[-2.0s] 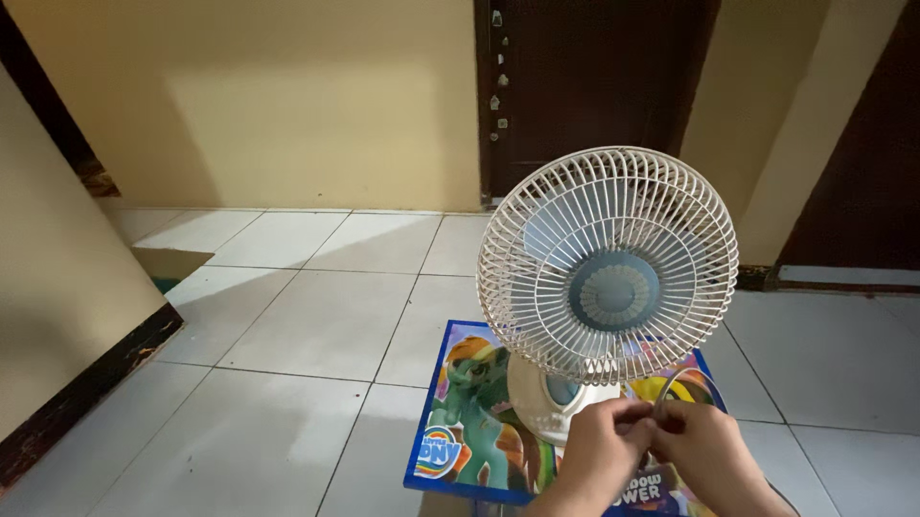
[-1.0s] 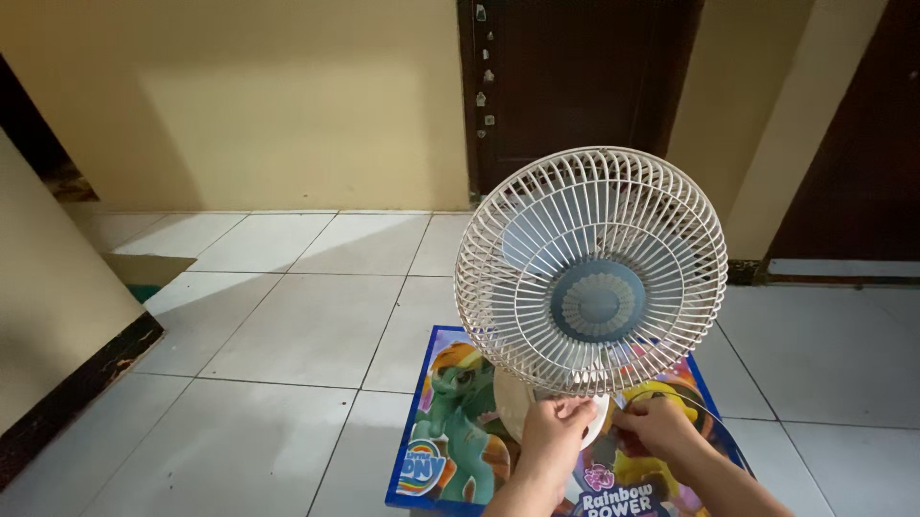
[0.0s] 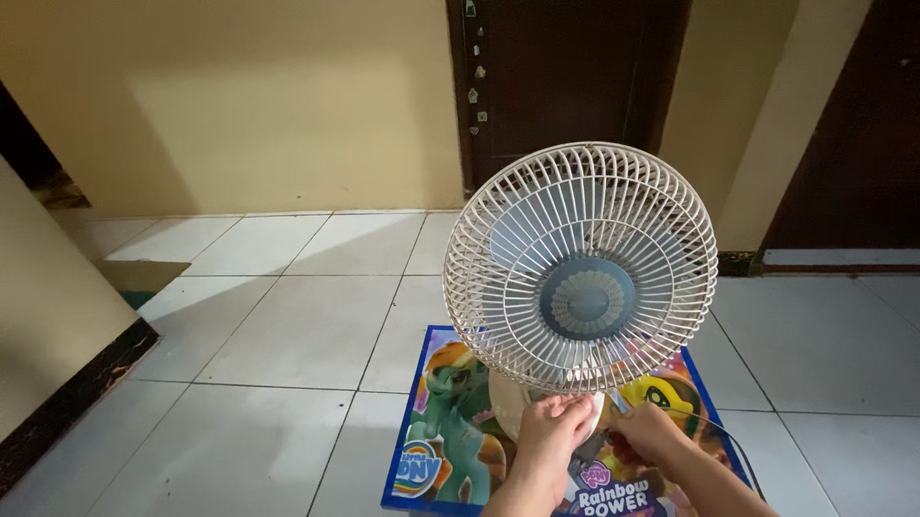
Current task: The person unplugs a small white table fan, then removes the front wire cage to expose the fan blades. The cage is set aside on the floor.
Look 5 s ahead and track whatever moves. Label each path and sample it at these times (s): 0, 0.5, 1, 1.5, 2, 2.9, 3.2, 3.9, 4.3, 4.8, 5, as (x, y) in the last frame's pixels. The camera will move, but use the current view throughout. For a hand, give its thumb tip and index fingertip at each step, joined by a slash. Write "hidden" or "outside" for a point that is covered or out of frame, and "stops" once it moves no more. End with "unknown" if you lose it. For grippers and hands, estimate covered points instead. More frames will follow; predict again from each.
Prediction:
thin power cord: (704, 419) (715, 426) (739, 432) (802, 471) outside outside outside outside (785, 489) outside (700, 426)
left hand: (585, 401)/(589, 401) (595, 407)/(596, 402) (689, 486)/(704, 478) outside outside outside outside outside outside (624, 444)/(638, 426) (600, 404)/(611, 391)
right hand: (610, 424)/(615, 442) (619, 418)/(623, 442) (708, 461)/(708, 487) outside outside outside outside outside (747, 507)/(709, 514) (683, 426)/(648, 427) (666, 396)/(635, 396)

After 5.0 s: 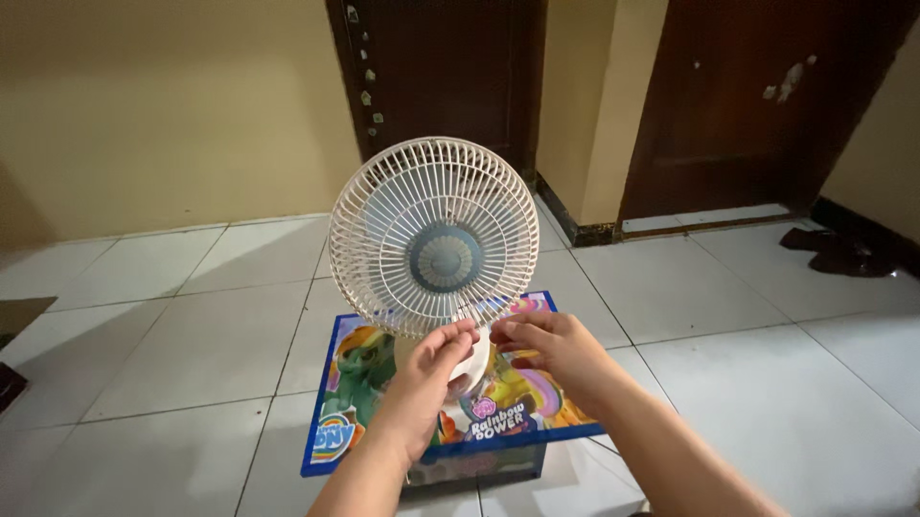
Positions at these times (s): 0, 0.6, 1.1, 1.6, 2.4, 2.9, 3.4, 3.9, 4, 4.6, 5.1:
white front wire fan cage: (438, 244) (438, 244) (438, 244) (438, 244) (451, 259) (452, 265) stops
left hand: (462, 338)/(474, 330) (443, 294)/(441, 279) (419, 240)/(412, 220) (403, 202)/(391, 175) (429, 155)/(422, 146) (430, 157)/(426, 167) (431, 156)/(427, 174) (430, 156)/(420, 176) (432, 157)/(412, 180) (432, 155)/(424, 171) (432, 156)/(428, 165)
right hand: (511, 325)/(493, 332) (503, 277)/(492, 281) (481, 230)/(480, 227) (473, 189)/(477, 175) (466, 167)/(475, 154) (461, 164)/(471, 153) (438, 185)/(446, 156) (433, 191)/(445, 160) (434, 189)/(444, 159) (435, 192)/(444, 160) (436, 198)/(448, 165)

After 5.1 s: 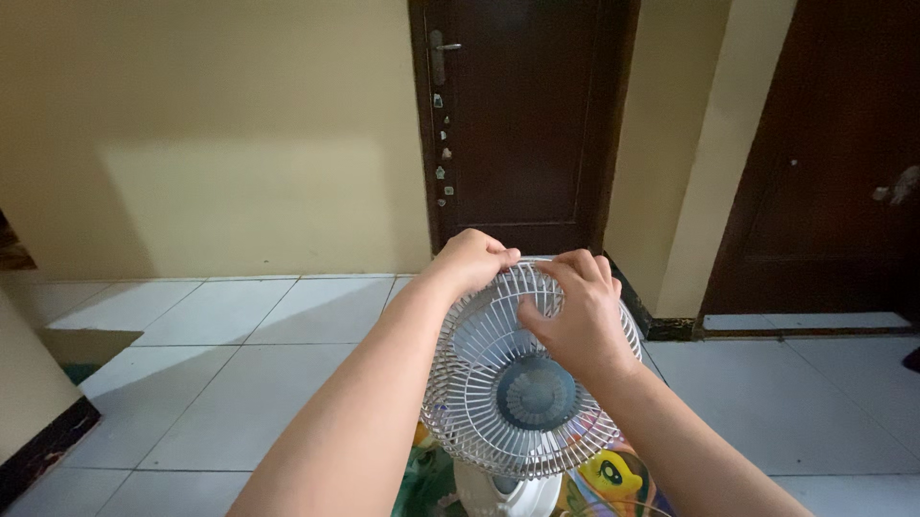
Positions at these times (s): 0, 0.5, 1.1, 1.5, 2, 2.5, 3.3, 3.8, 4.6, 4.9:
left hand: (518, 254)/(510, 261) (517, 254)/(509, 259) (519, 255)/(510, 257) (521, 254)/(512, 265) (518, 253)/(513, 262) (515, 248)/(500, 277) (516, 247)/(504, 271) (514, 246)/(507, 259) (516, 251)/(495, 270) (515, 251)/(496, 269)
right hand: (524, 309)/(538, 273) (525, 304)/(539, 270) (527, 306)/(540, 272) (528, 307)/(541, 273) (530, 303)/(545, 269) (535, 300)/(548, 267) (534, 303)/(548, 267) (534, 302)/(551, 269) (497, 333)/(527, 258) (497, 351)/(520, 261)

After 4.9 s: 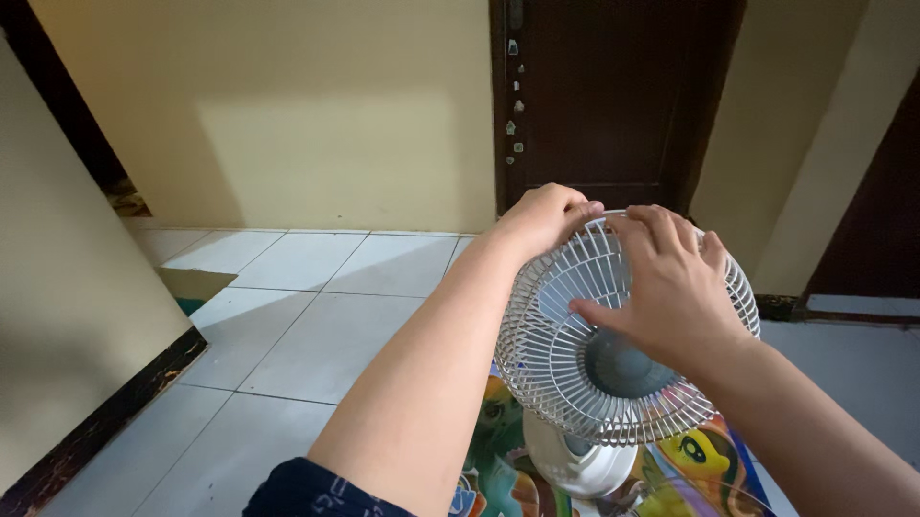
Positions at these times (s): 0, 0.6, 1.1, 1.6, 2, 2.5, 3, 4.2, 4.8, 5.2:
left hand: (605, 207)/(579, 227) (605, 206)/(586, 223) (580, 227)/(570, 247) (577, 216)/(564, 251) (575, 219)/(564, 246) (575, 221)/(563, 253) (543, 245)/(542, 266) (536, 237)/(541, 265) (538, 243)/(544, 262) (518, 263)/(534, 271)
right hand: (579, 313)/(612, 217) (595, 322)/(618, 222) (596, 328)/(615, 225) (593, 324)/(619, 225) (591, 327)/(616, 226) (563, 326)/(593, 223) (564, 323)/(594, 220) (559, 321)/(582, 231) (559, 325)/(580, 235) (564, 325)/(583, 234)

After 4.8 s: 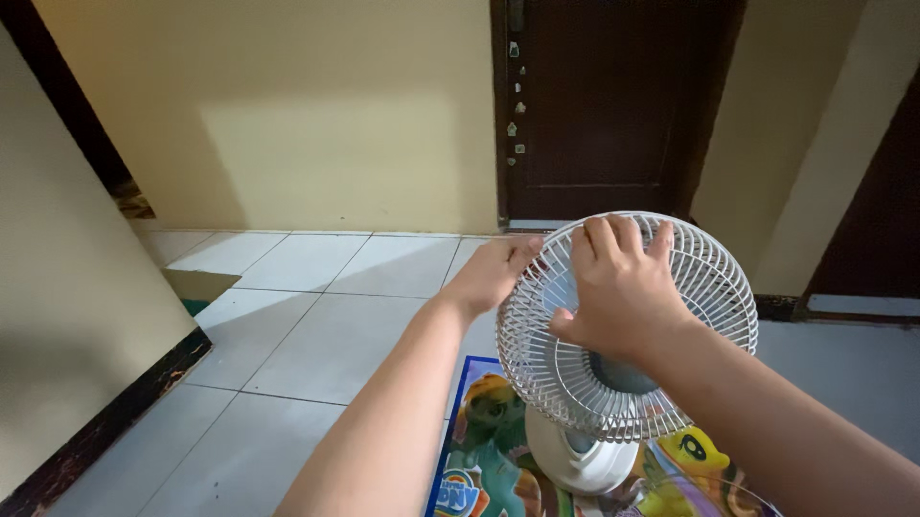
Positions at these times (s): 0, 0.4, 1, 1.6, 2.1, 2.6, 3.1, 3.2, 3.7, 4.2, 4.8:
left hand: (543, 241)/(549, 260) (524, 261)/(539, 268) (521, 255)/(536, 260) (522, 257)/(538, 267) (506, 275)/(529, 269) (495, 320)/(520, 313) (493, 320)/(519, 320) stops
right hand: (565, 320)/(585, 232) (570, 321)/(588, 232) (572, 322)/(595, 231) (574, 337)/(596, 238) (565, 341)/(588, 235) (535, 375)/(521, 277) (541, 369)/(524, 268) (543, 374)/(510, 275) (550, 371)/(515, 282) (549, 371)/(512, 284) (546, 380)/(507, 293)

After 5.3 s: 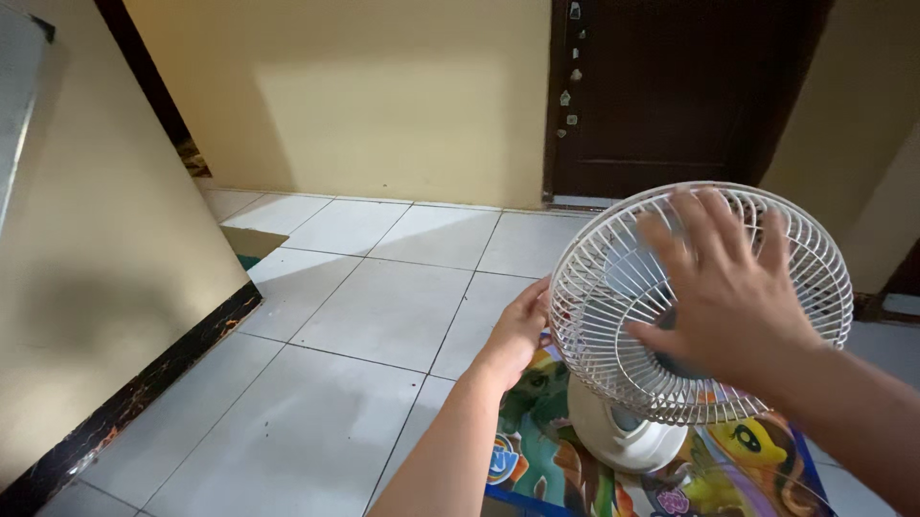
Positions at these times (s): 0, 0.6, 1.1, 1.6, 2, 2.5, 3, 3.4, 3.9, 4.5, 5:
left hand: (549, 291)/(564, 282) (550, 295)/(555, 263) (559, 292)/(557, 275) (559, 302)/(559, 277) (562, 301)/(558, 273) (544, 305)/(557, 275) (553, 304)/(552, 293) (558, 311)/(558, 300) (556, 319)/(560, 302) (559, 331)/(563, 307) (587, 357)/(570, 325)
right hand: (638, 333)/(654, 226) (691, 299)/(764, 200) (719, 290)/(805, 214) (729, 290)/(814, 223) (723, 294)/(822, 224) (724, 298)/(814, 231) (725, 296)/(818, 222) (728, 314)/(823, 245) (750, 316)/(826, 250) (779, 320)/(821, 282) (786, 312)/(842, 266)

